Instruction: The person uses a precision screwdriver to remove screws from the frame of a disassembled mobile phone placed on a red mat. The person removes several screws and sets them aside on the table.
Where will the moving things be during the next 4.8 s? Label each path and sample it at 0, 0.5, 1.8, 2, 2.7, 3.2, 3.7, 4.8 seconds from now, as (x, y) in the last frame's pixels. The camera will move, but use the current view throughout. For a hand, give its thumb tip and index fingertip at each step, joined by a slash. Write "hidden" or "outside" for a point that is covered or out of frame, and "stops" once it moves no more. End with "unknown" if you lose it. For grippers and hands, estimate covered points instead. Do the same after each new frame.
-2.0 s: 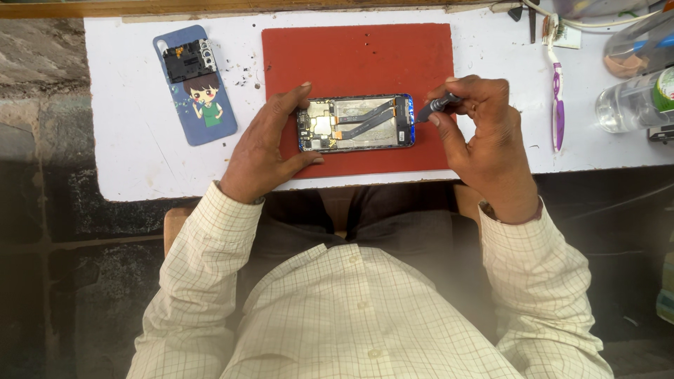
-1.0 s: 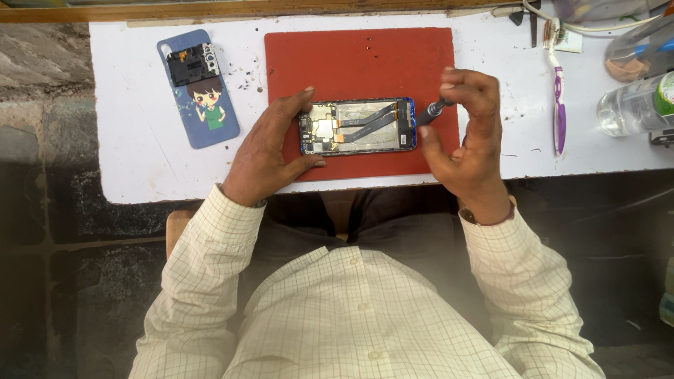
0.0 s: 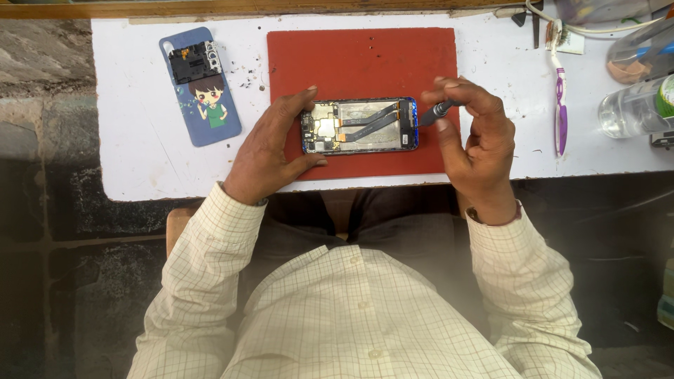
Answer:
grey precision screwdriver: (436, 112) (442, 113) (441, 109) (441, 103) (451, 124) (474, 116) (455, 133) (444, 124)
left hand: (327, 166)/(313, 90) (327, 166)/(313, 91) (326, 165)/(313, 89) (325, 165)/(312, 89) (326, 166)/(313, 91) (329, 162)/(304, 89) (326, 161)/(315, 116) (329, 165)/(312, 102)
right hand: (428, 119)/(448, 89) (422, 118)/(455, 97) (416, 116)/(427, 98) (423, 114)/(438, 91) (451, 133)/(446, 121) (464, 118)/(489, 99) (428, 126)/(432, 114) (423, 126)/(419, 129)

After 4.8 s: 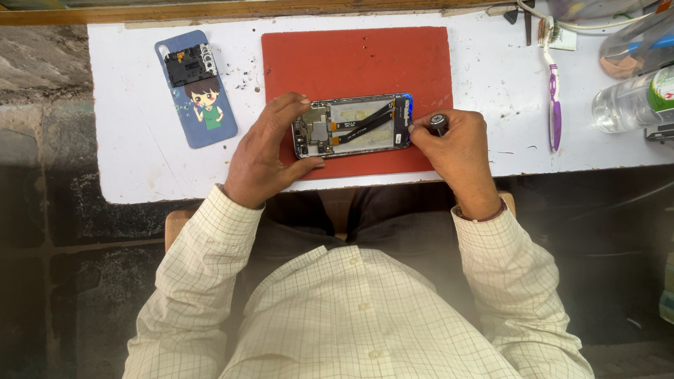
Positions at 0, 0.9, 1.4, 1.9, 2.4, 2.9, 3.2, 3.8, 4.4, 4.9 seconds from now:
grey precision screwdriver: (438, 125) (438, 116) (440, 114) (435, 112) (472, 116) (462, 112) (453, 108) (451, 109) (448, 110) (437, 104)
left hand: (324, 167)/(306, 105) (324, 168)/(302, 100) (323, 167)/(299, 98) stops
right hand: (417, 127)/(413, 131) (415, 129)/(413, 131) (416, 130)/(413, 128) (417, 129)/(415, 134) (469, 99)/(452, 108) (457, 106)/(454, 96) (447, 103)/(446, 95) (445, 104)/(444, 96) (441, 104)/(442, 97) (412, 116)/(451, 66)

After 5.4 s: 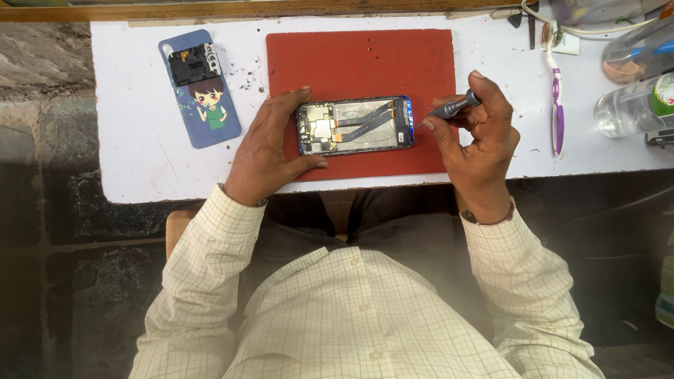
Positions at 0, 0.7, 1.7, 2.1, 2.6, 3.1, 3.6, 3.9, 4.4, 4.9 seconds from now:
grey precision screwdriver: (449, 108) (449, 108) (441, 112) (435, 115) (439, 109) (447, 123) (470, 114) (467, 119) stops
left hand: (328, 167)/(306, 91) (329, 169)/(307, 93) (328, 170)/(306, 94) (327, 170)/(306, 94) (327, 169)/(306, 94) (328, 169)/(308, 96) (347, 142)/(346, 127) (399, 123)/(393, 126) (402, 114)/(395, 120) (401, 125)/(401, 123)
right hand: (426, 119)/(474, 78) (427, 118)/(473, 79) (420, 114)/(439, 103) (419, 121)/(423, 99) (416, 120)/(428, 91) (446, 134)/(441, 121) (459, 120)/(473, 103) (459, 118)/(475, 109) stops

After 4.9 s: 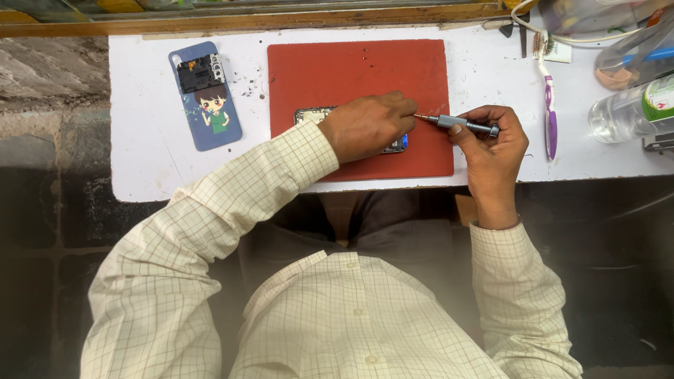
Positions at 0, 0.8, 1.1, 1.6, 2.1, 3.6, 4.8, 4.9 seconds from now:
grey precision screwdriver: (461, 124) (456, 153) (452, 157) (435, 149) (431, 143) (426, 142) (430, 149) (430, 150)
left hand: (398, 128)/(398, 127) (318, 167)/(305, 106) (319, 167)/(301, 103) (318, 167)/(298, 99) stops
right hand: (455, 125)/(470, 115) (446, 160)/(478, 139) (442, 162)/(476, 146) (429, 154)/(435, 146) (424, 148)/(428, 143) (415, 153)/(418, 135) (424, 158)/(453, 166) (425, 159)/(455, 168)

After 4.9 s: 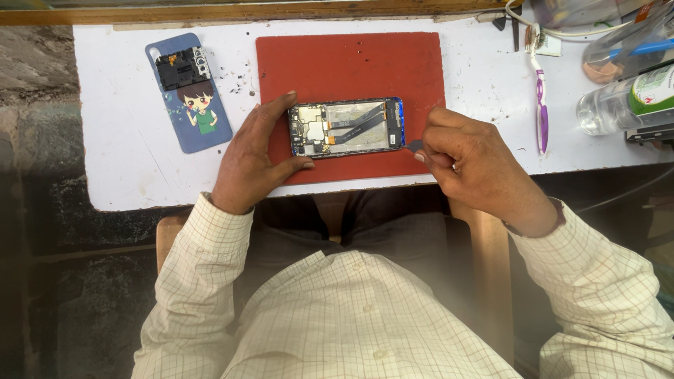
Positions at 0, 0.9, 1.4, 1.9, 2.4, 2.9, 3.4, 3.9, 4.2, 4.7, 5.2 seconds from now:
grey precision screwdriver: (427, 147) (427, 144) (472, 146) (468, 119) (456, 115) (456, 114) (439, 90) (415, 77) (416, 83) stops
right hand: (421, 156)/(452, 165) (415, 152)/(416, 136) (480, 147)/(496, 143) (472, 122)/(494, 120) (456, 116)/(475, 111) (456, 115)/(474, 112) (438, 89)/(445, 82) (396, 89)/(404, 73) (398, 84)/(411, 66) (405, 91)/(412, 67) (407, 87)/(411, 75)

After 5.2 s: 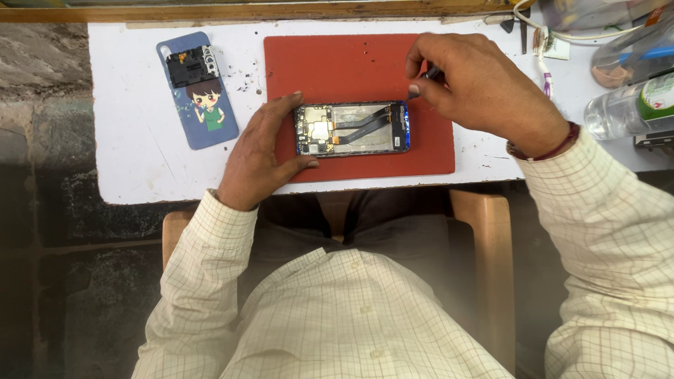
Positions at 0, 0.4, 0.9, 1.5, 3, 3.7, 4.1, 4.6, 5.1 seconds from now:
left hand: (318, 168)/(298, 96) (318, 167)/(298, 97) (317, 167)/(297, 96) (317, 168)/(298, 99) (415, 102)/(422, 90) (414, 105)/(416, 90) (416, 105)/(422, 94) (419, 104)/(432, 92) (415, 106)/(427, 96)

